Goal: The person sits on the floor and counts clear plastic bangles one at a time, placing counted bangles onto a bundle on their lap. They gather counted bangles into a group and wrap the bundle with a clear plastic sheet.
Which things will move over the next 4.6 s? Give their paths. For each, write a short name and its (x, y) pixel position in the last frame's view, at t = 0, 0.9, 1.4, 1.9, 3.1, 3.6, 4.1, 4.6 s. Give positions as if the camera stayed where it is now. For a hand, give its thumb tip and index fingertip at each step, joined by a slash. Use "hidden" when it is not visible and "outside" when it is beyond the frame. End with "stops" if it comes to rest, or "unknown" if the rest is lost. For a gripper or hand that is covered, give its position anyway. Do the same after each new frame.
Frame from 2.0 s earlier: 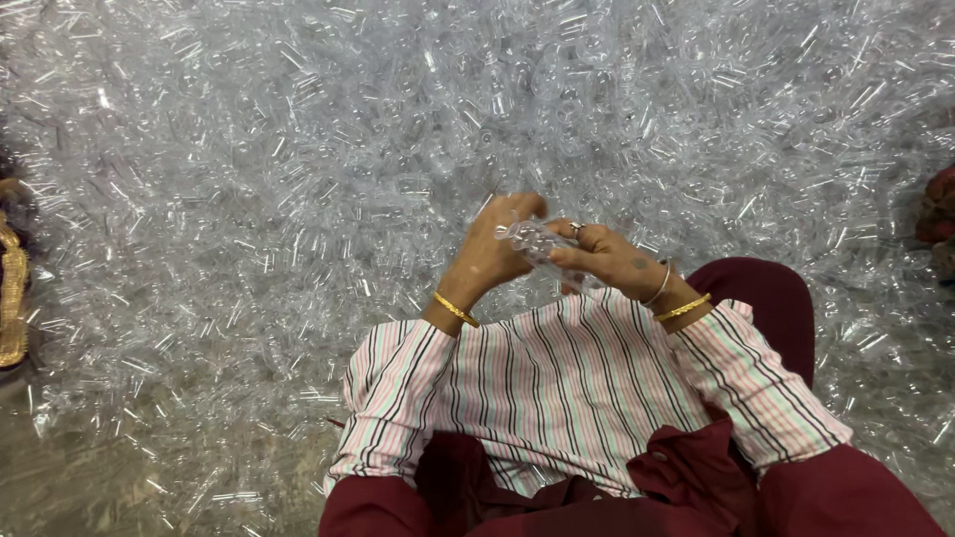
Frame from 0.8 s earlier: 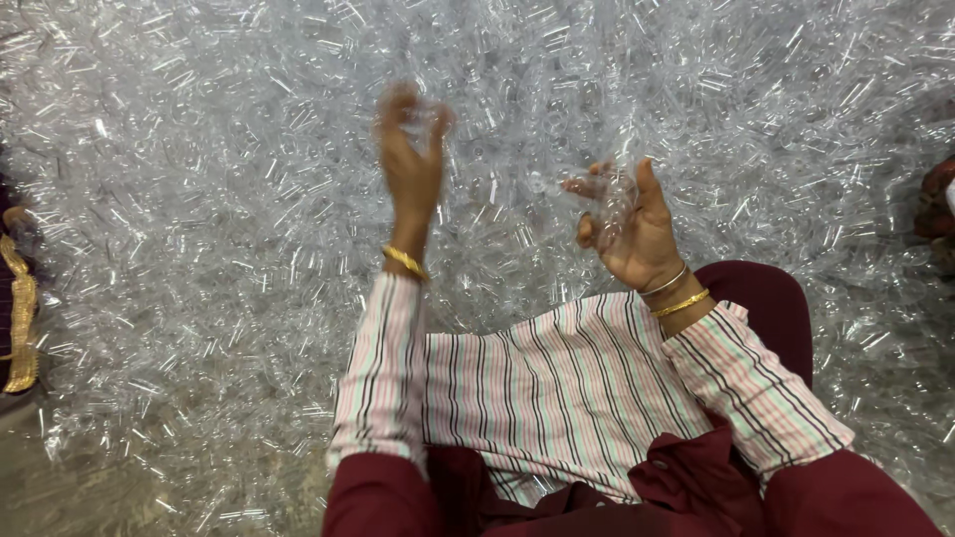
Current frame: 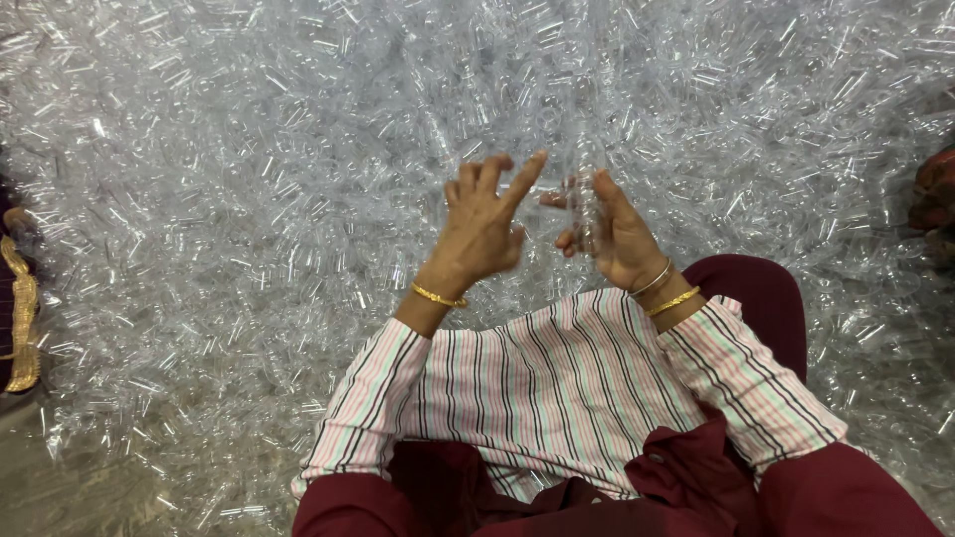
stack of clear plastic pieces: (582, 206) (615, 184) (591, 196) (499, 194) (479, 287) (477, 285) (476, 270) (396, 180)
clear plastic bag: hidden hidden hidden hidden outside outside (933, 192) (709, 234)
left hand: (510, 228)/(545, 154) (494, 182)/(471, 165) (489, 169)/(498, 139) (428, 168)/(436, 123) (497, 352)/(489, 313) (498, 353)/(491, 320) (535, 349)/(533, 308) (537, 268)/(519, 255)
right hand: (607, 172)/(562, 182) (653, 150)/(594, 157) (631, 166)/(570, 179) (555, 227)/(535, 231) (923, 275)/outside (936, 265)/(951, 278) (908, 188)/(873, 212) (854, 227)/(842, 211)

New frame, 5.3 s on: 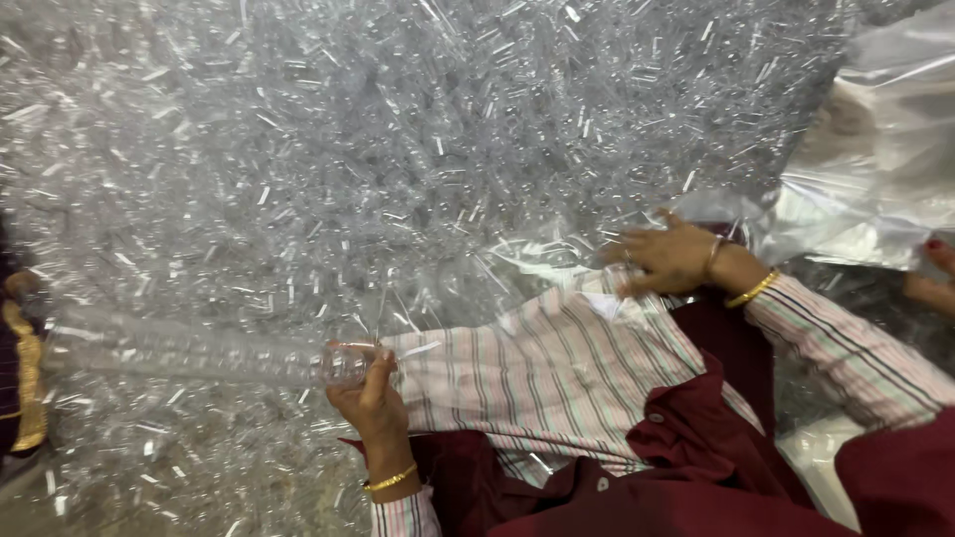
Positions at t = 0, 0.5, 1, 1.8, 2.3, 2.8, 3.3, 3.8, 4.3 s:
stack of clear plastic pieces: (209, 352) (186, 418) (206, 415) (213, 406) (227, 385) (457, 311) (448, 299) (302, 346) (496, 292)
clear plastic bag: (552, 306) (491, 301) (486, 312) (473, 317) (523, 249) (540, 326) (540, 350) (497, 320) (498, 249)
left hand: (380, 355)/(352, 342) (360, 392)/(332, 383) (370, 387)/(344, 381) (376, 377)/(348, 375) (393, 369)/(361, 364) (545, 348)/(508, 319) (516, 342)/(485, 325) (451, 337)/(422, 332) (493, 373)/(452, 347)
right hand: (625, 274)/(616, 250) (550, 228)/(572, 208) (552, 232)/(540, 230) (548, 258)/(541, 258) (581, 220)/(596, 242) (531, 300)/(531, 312) (534, 311)/(563, 327) (562, 290)/(556, 289) (560, 225)/(546, 172)

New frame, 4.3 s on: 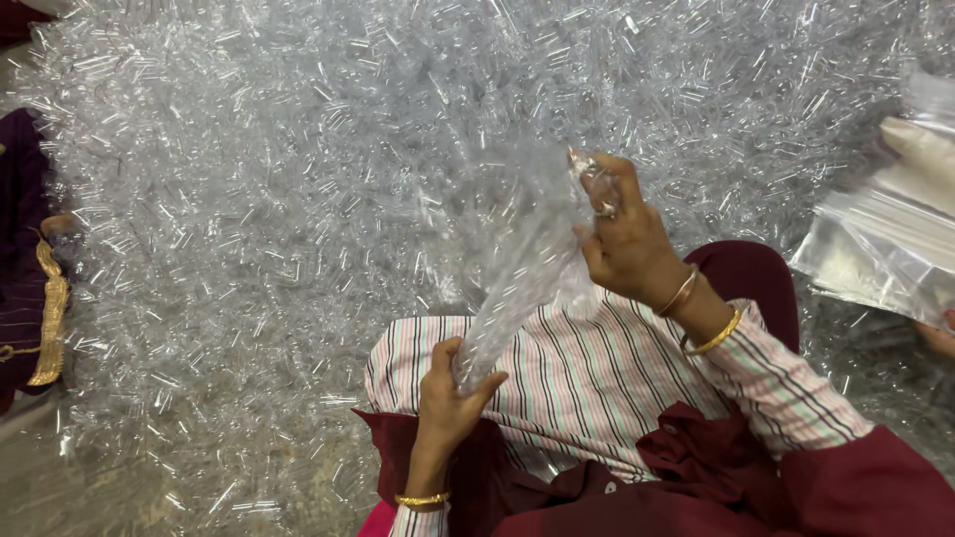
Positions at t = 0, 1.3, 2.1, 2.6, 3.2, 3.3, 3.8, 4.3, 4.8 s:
stack of clear plastic pieces: (515, 291) (515, 310) (553, 378) (564, 371) stops
clear plastic bag: (525, 246) (506, 304) (544, 384) (557, 376) stops
stack of clear plastic pieces: hidden hidden hidden hidden (548, 244) (548, 249) (555, 224) (567, 225) (666, 162)
left hand: (500, 371)/(462, 341) (516, 358)/(494, 312) (506, 491)/(523, 458) (453, 253)/(432, 202) (501, 237)/(518, 206) (508, 246)/(534, 215) (496, 130)/(466, 113) (542, 195)/(531, 133) (636, 163)/(664, 123)
right hand: (587, 232)/(581, 178) (507, 413)/(419, 387) (564, 394)/(557, 381) (620, 163)/(605, 147) (544, 263)/(543, 239) (543, 271)/(537, 239) (548, 237)/(539, 217) (536, 234)/(560, 193) (704, 147)/(667, 128)

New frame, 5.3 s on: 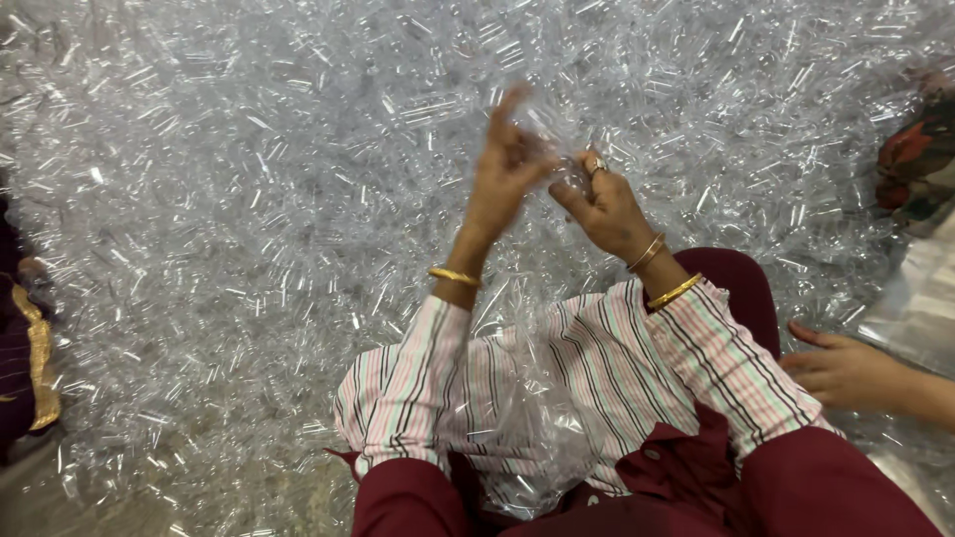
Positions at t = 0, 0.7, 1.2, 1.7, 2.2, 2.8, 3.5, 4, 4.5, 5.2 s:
clear plastic bag: (519, 403) (519, 403) (519, 403) (519, 403) (519, 403) (519, 403) (519, 403) (519, 403) (519, 403) (525, 371)
stack of clear plastic pieces: (564, 167) (594, 172) (636, 152) (620, 166) (621, 162) (602, 171) (566, 193) (467, 246) (448, 402) (462, 493)
left hand: (548, 154)/(507, 90) (472, 122)/(442, 89) (539, 159)/(540, 118) (477, 116)/(441, 93) (512, 138)/(490, 103) (439, 140)/(435, 120) (461, 167)/(480, 141) (387, 234)/(411, 188) (394, 434)/(378, 383) (448, 503)/(432, 456)
right hand: (561, 182)/(567, 155) (629, 135)/(572, 139) (691, 121)/(629, 121) (667, 125)/(608, 122) (668, 125)/(606, 124) (640, 130)/(584, 135) (607, 154)/(548, 169) (550, 257)/(518, 282) (522, 382)/(514, 334) (575, 380)/(551, 367)

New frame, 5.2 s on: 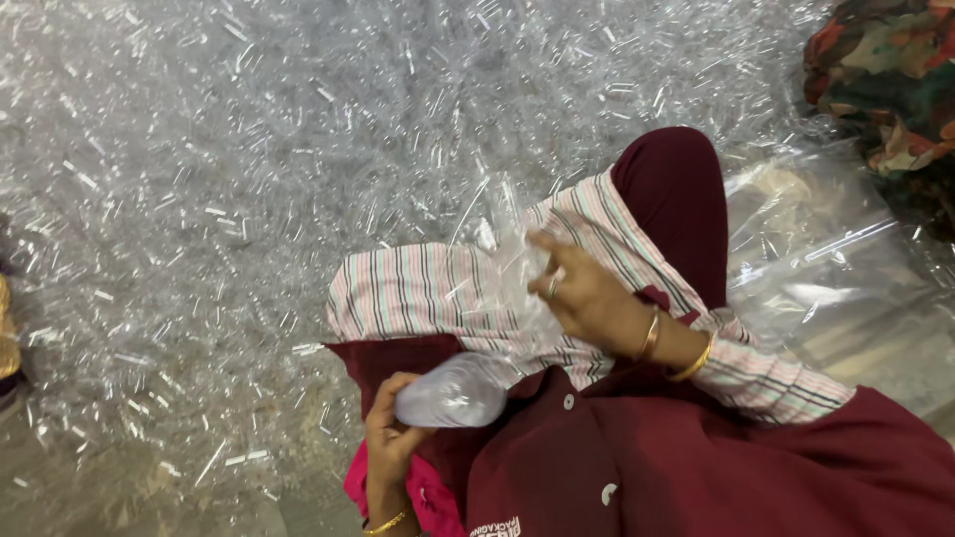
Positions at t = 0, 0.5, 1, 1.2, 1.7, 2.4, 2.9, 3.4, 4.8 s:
clear plastic bag: (504, 280) (504, 280) (453, 311) (447, 314) (461, 321) (482, 341) stops
stack of clear plastic pieces: (452, 392) (495, 388) (447, 337) (444, 305) (461, 314) (474, 321) stops
left hand: (437, 424)/(419, 383) (458, 442)/(447, 402) (443, 401)/(440, 384) (459, 392)/(459, 370) (491, 392)/(490, 374) (413, 210)/(407, 204) (464, 205)/(439, 176) (470, 186)/(438, 162) (339, 161)/(288, 135)
right hand: (550, 293)/(528, 282) (553, 274)/(512, 269) (455, 437)/(392, 418) (448, 446)/(389, 421) (439, 478)/(370, 458) (505, 181)/(507, 158) (489, 198)/(480, 165) (488, 205)/(488, 168) (464, 215)/(459, 186)

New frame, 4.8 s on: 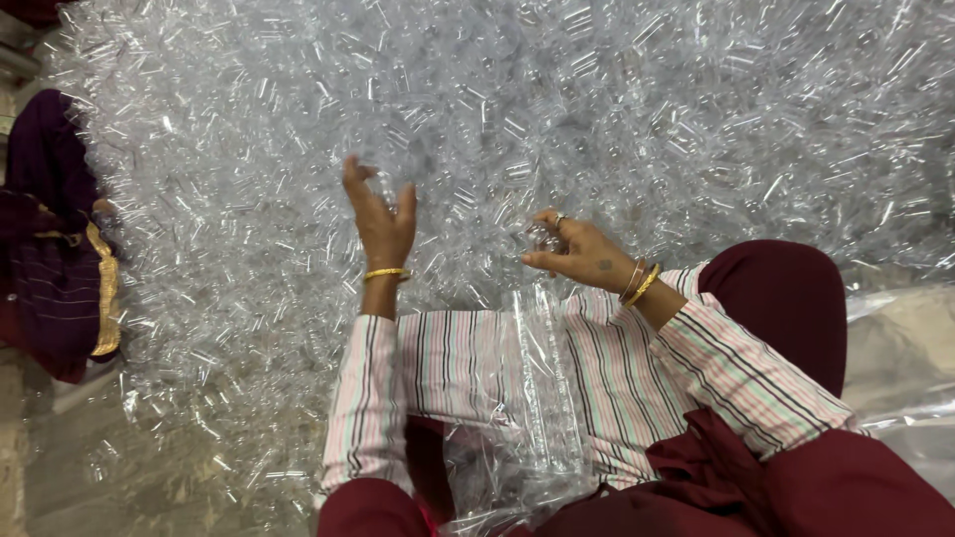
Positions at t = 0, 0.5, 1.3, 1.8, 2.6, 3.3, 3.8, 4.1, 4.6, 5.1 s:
stack of clear plastic pieces: (543, 239) (528, 245) (570, 218) (578, 214) (578, 208) (585, 201) (576, 224) (584, 211) stops
left hand: (410, 187)/(365, 160) (487, 222)/(448, 205) (435, 211)/(456, 202) (490, 236)/(468, 207) (447, 255)/(440, 226) (503, 266)/(490, 213) (524, 226)/(507, 187) (480, 219)/(489, 197) (433, 182)/(422, 173) (459, 187)/(445, 178)
right hand: (525, 261)/(525, 227) (525, 273)/(524, 262) (593, 192)/(540, 212) (602, 187)/(549, 210) (605, 180)/(553, 200) (610, 175)/(563, 191) (599, 186)/(551, 205) (610, 176)/(558, 192) stops

